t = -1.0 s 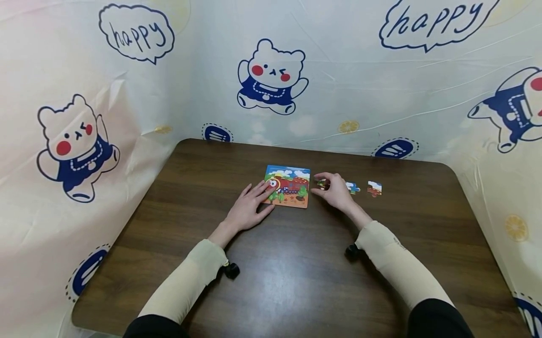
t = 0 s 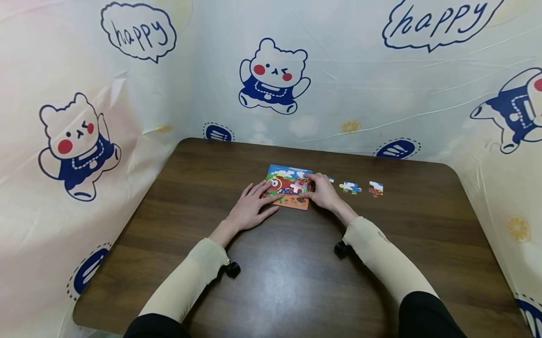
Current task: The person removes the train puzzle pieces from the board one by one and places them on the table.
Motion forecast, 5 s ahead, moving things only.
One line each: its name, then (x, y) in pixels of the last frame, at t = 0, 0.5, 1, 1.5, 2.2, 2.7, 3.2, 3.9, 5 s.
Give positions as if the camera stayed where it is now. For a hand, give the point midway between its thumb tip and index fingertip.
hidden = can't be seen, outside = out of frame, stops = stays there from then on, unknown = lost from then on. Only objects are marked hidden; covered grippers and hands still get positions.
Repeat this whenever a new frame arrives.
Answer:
red and green train rear puzzle piece: (300, 186) (302, 187) (302, 185) (300, 186) (321, 191) (344, 197) (361, 203) (371, 209) hidden
right hand: (294, 184) (294, 188) (292, 187) (293, 184) (317, 190) (340, 196) (359, 203) (367, 210) (320, 182)

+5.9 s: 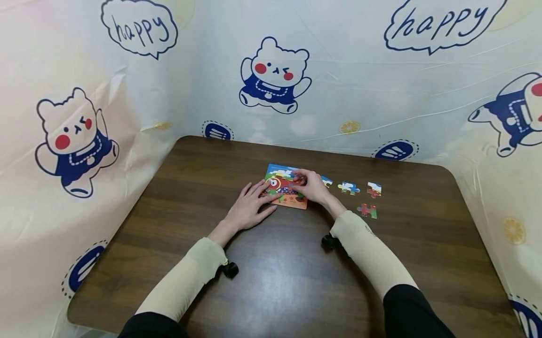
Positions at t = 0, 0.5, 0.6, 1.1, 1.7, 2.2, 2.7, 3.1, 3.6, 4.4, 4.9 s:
red train wheels puzzle piece: (287, 185) (287, 185) (288, 185) (287, 184) (287, 183) (287, 184) (290, 184) (310, 186) (339, 196) (350, 206) (350, 207)
right hand: (283, 180) (282, 182) (281, 183) (282, 181) (282, 179) (281, 180) (285, 181) (306, 183) (334, 196) (345, 206) (344, 207)

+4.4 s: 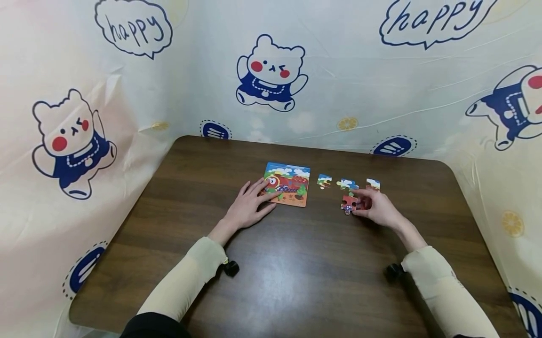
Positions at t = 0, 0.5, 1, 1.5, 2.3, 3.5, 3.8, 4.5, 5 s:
train face puzzle piece: (272, 181) (272, 181) (272, 181) (272, 181) (272, 181) (273, 182) (273, 181) (274, 180) (286, 178)
right hand: (344, 203) (343, 204) (337, 193) (309, 184) (273, 181) (270, 183) (270, 182) (270, 182) (281, 178)

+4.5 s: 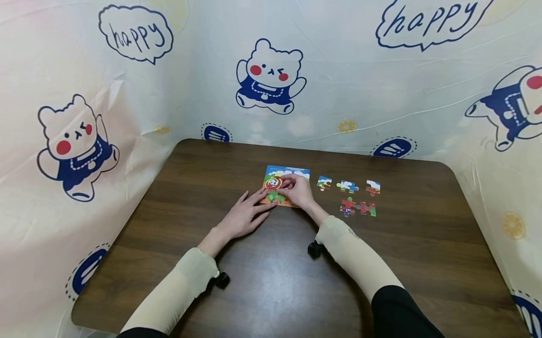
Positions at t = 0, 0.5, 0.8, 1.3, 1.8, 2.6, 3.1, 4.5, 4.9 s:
train face puzzle piece: (274, 182) (285, 180) (299, 182) (316, 191) (321, 199) stops
right hand: (270, 184) (281, 180) (295, 183) (311, 192) (318, 200) (319, 202) (310, 195) (290, 195) (289, 195)

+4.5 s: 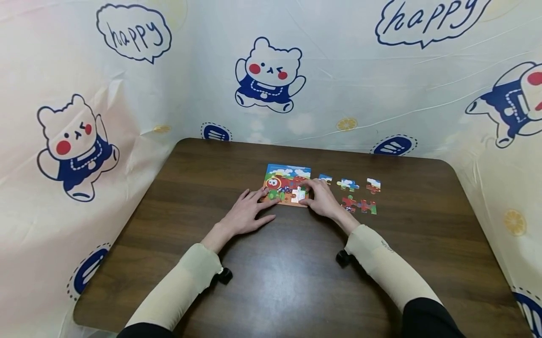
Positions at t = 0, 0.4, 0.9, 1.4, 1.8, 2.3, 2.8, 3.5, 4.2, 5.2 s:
orange corner puzzle piece with cactus: (299, 195) (299, 194) (299, 194) (306, 196) (318, 204) (337, 210) (365, 225) (374, 231) stops
right hand: (290, 193) (289, 193) (291, 193) (298, 196) (311, 204) (331, 209) (358, 224) (366, 231) (358, 220) (277, 190)

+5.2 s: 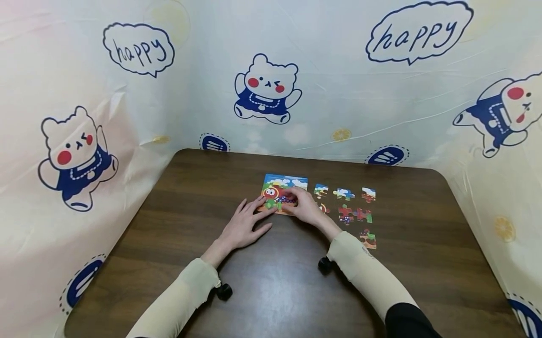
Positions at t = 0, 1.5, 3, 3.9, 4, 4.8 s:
orange and green edge puzzle piece: (284, 207) (284, 206) (287, 195) (291, 196) stops
right hand: (274, 199) (275, 202) (283, 189) (289, 190) (290, 189) (287, 193)

